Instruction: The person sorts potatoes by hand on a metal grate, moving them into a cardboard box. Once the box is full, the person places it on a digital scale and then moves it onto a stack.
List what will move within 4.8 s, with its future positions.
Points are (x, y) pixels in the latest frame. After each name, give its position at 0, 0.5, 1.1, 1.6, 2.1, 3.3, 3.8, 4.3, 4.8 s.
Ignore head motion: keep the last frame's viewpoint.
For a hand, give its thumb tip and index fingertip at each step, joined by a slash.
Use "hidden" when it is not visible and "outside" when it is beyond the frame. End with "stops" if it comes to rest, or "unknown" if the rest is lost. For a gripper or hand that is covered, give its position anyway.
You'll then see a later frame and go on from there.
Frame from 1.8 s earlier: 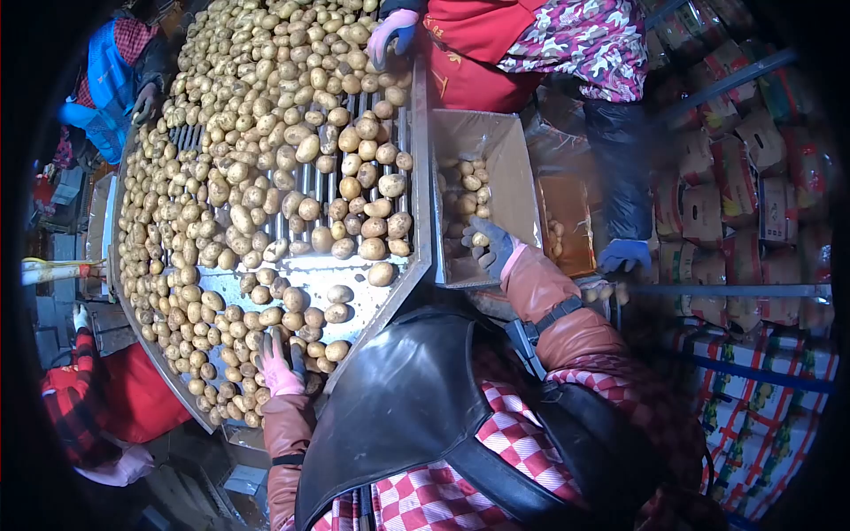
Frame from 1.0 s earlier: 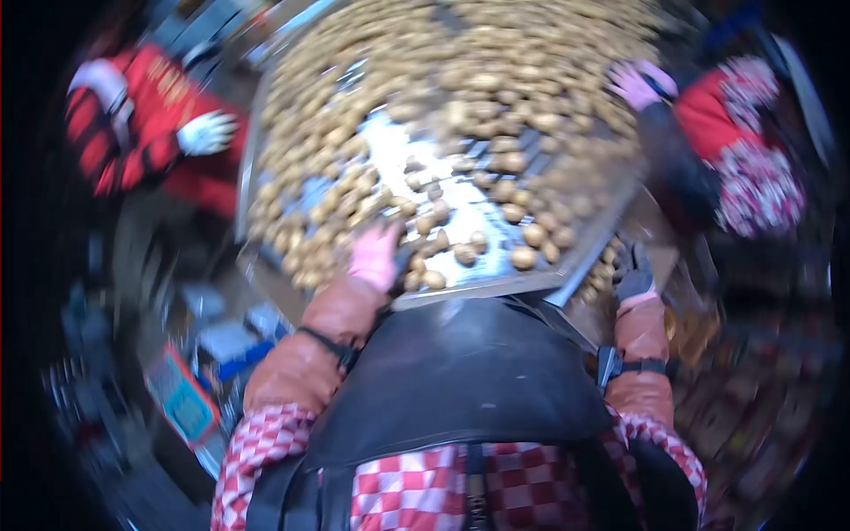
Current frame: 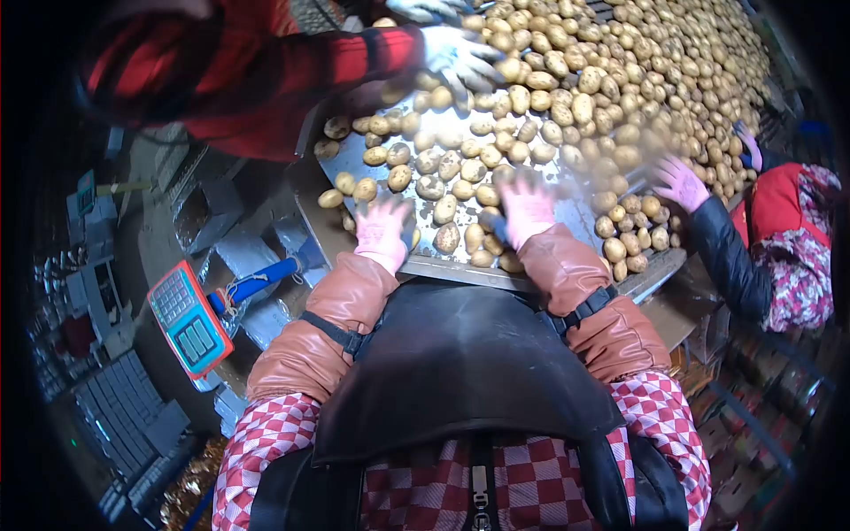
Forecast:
long yellow potato: hidden (581, 109) (580, 108) (541, 155) (657, 277) hidden hidden hidden hidden
oval yellow potato: hidden hidden hidden hidden hidden hidden (554, 215) (676, 306) hidden
left hand: (416, 227)/(414, 204) (429, 190)/(426, 158) (438, 211)/(436, 178) (475, 180)/(478, 150) (501, 138)/(502, 114) (378, 102)/(372, 97) (491, 135)/(492, 113) (453, 198)/(463, 181) (461, 222)/(461, 217)
right hand: (492, 219)/(506, 177) (588, 258)/(596, 254) (588, 118)/(611, 96) (543, 163)/(544, 143) (672, 276)/(656, 261) (491, 208)/(503, 171) (570, 195)/(558, 182) (651, 278)/(650, 265) (494, 194)/(481, 181)

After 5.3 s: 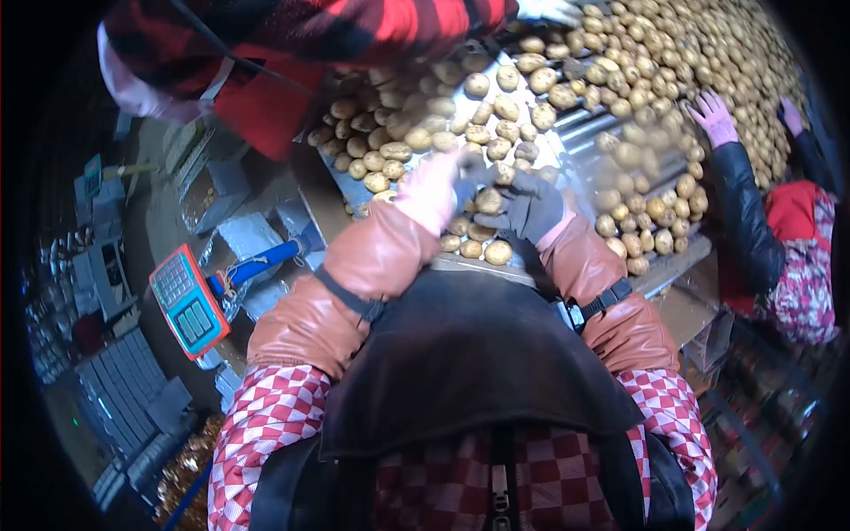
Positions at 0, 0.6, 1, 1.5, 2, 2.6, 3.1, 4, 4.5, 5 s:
blemished round potato: (489, 200) (599, 278) hidden hidden hidden hidden hidden hidden hidden hidden
left hand: (477, 168)/(474, 155) (479, 201)/(487, 158) (487, 196)/(485, 154) (415, 203)/(410, 175) (386, 192)/(380, 175) (423, 126)/(425, 109) (416, 119)/(424, 90) (475, 183)/(472, 152) (437, 132)/(426, 104) (469, 189)/(472, 165)
right hand: (521, 176)/(498, 170) (621, 265)/(607, 248) (598, 404)/(599, 400) (612, 222)/(592, 209) (553, 193)/(561, 165) (544, 199)/(544, 179) (532, 199)/(534, 181) (434, 90)/(419, 58) (539, 195)/(540, 169) (579, 199)/(579, 182)

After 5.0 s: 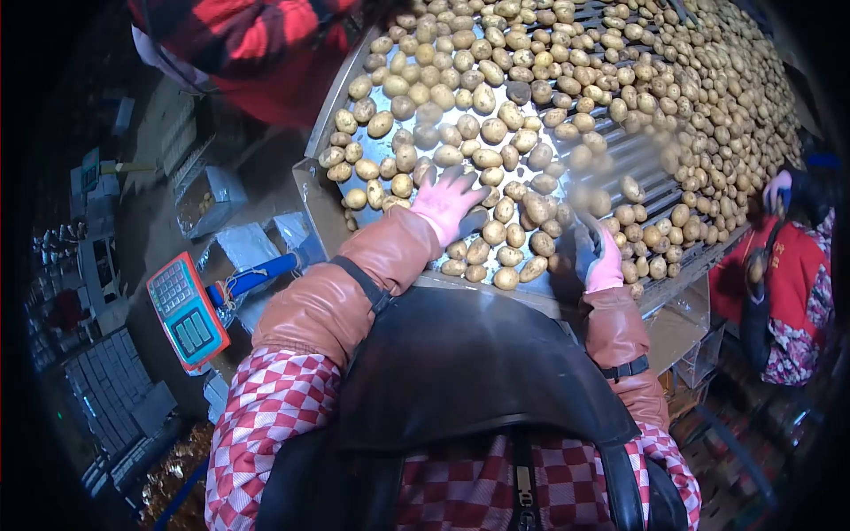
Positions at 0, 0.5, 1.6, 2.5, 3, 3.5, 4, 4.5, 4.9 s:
pale spotted potato: hidden hidden (502, 206) (479, 211) (495, 230) (476, 221) hidden hidden hidden
left hand: (481, 215)/(484, 193) (450, 234)/(444, 217) (497, 183)/(496, 192) (401, 267)/(391, 228) (500, 244)/(489, 219) (473, 202)/(491, 215) (490, 236)/(500, 209) (499, 179)/(498, 148) (450, 229)/(447, 196)
right hand: (584, 229)/(584, 213) (539, 188)/(540, 167) (507, 221)/(500, 188) (502, 199)/(474, 198) (484, 235)/(471, 225) (476, 190)/(480, 194) (547, 189)/(564, 158) (528, 231)/(536, 216) (551, 125)/(549, 113)

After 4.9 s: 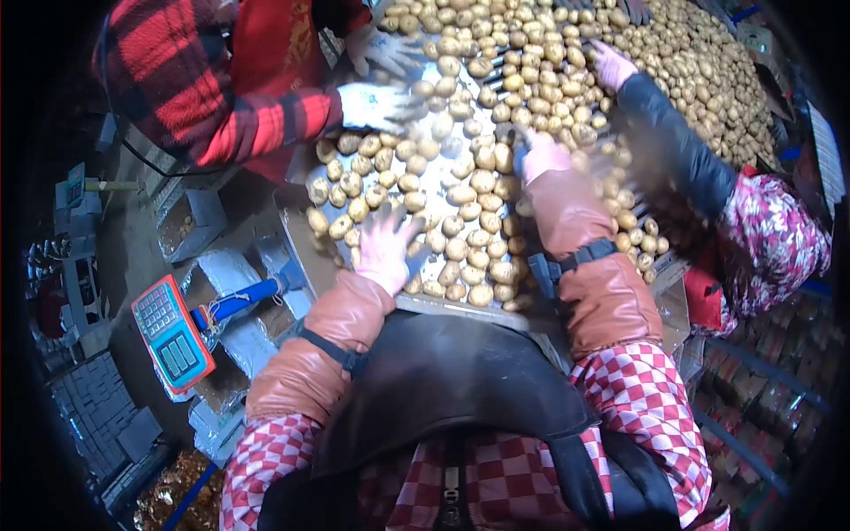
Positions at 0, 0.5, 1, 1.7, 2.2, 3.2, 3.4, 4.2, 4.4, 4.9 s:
dirt-marked yellow potato: hidden hidden (478, 207) (488, 215) (495, 222) (501, 197) (503, 193) (504, 190) (509, 188) (500, 184)
left hand: (427, 250)/(423, 218) (435, 264)/(427, 221) (499, 221)/(486, 170) (516, 220)/(515, 199) (513, 241)/(505, 210) (525, 212)/(525, 190) (520, 201)/(517, 180) (531, 184)/(533, 199) (549, 191)/(541, 212) (516, 203)/(515, 168)
right hand: (522, 145)/(519, 133) (487, 126)/(494, 118) (476, 210)/(472, 207) (509, 207)/(495, 213) (493, 202)/(477, 204) (530, 183)/(509, 194) (527, 182)/(507, 202) (507, 190)/(495, 192) (515, 184)/(510, 188) (537, 176)/(515, 186)

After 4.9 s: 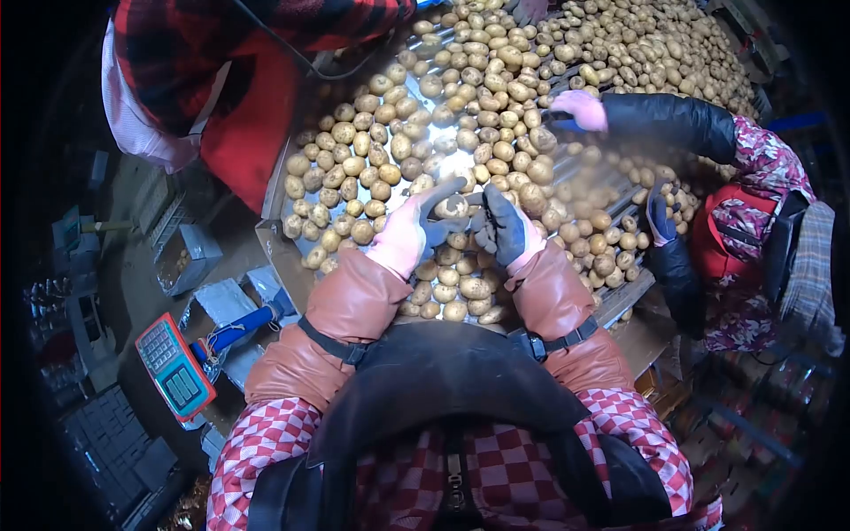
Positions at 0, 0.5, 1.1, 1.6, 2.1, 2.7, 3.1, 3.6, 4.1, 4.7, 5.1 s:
dirt-marked yellow potato: (452, 207) (462, 220) (462, 241) hidden hidden hidden hidden hidden hidden hidden hidden
large rough brown potato: (531, 198) (531, 198) (531, 198) (531, 198) (531, 198) (531, 198) (531, 198) (531, 198) (538, 243) hidden hidden
left hand: (465, 226)/(465, 189) (468, 239)/(472, 198) (476, 259)/(464, 192) (415, 204)/(405, 175) (435, 264)/(439, 237) (466, 284)/(484, 258) (466, 263)/(473, 230) (381, 225)/(376, 206) (394, 259)/(388, 231) (388, 226)/(385, 202) (381, 274)/(378, 256)
right hand: (490, 193)/(469, 206) (467, 215)/(460, 207) (454, 251)/(449, 238) (517, 292)/(507, 278) (539, 277)/(548, 264) (481, 271)/(464, 280) (505, 260)/(496, 249) (545, 313)/(547, 304) (557, 243)/(539, 221) (649, 400)/(637, 374) (509, 308)/(515, 286)

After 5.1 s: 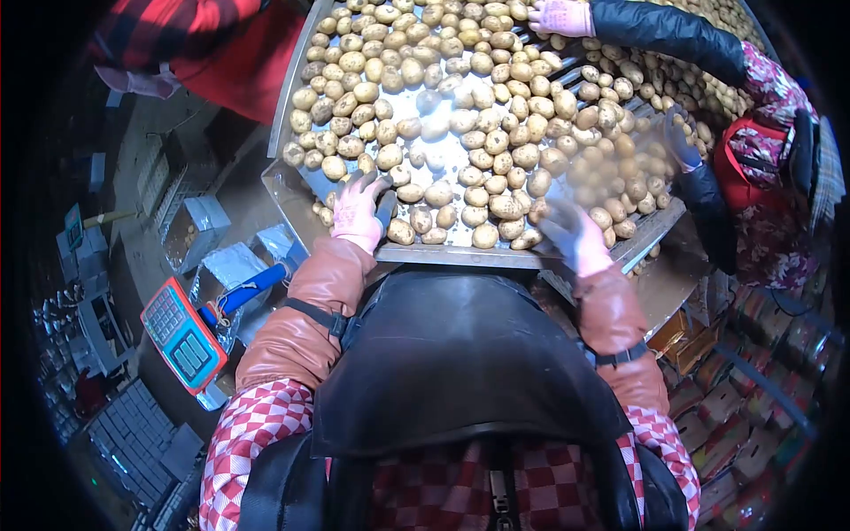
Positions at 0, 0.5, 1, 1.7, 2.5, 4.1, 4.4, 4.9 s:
oval tan potato: (542, 210) (658, 263) hidden hidden hidden hidden hidden hidden
small yellow potato: hidden hidden hidden hidden (540, 202) (599, 331) hidden hidden
left hand: (401, 199)/(397, 180) (390, 204)/(385, 185) (383, 197)/(377, 178) (369, 137)/(369, 125) (412, 176)/(410, 151) (472, 184)/(471, 147) (495, 188)/(488, 152) (392, 200)/(375, 184)
right hand: (546, 226)/(549, 203) (669, 256)/(648, 240) (572, 204)/(573, 190) (465, 210)/(458, 192) (540, 174)/(529, 178) (604, 326)/(601, 315) (598, 373)/(601, 374) (576, 245)/(574, 228)

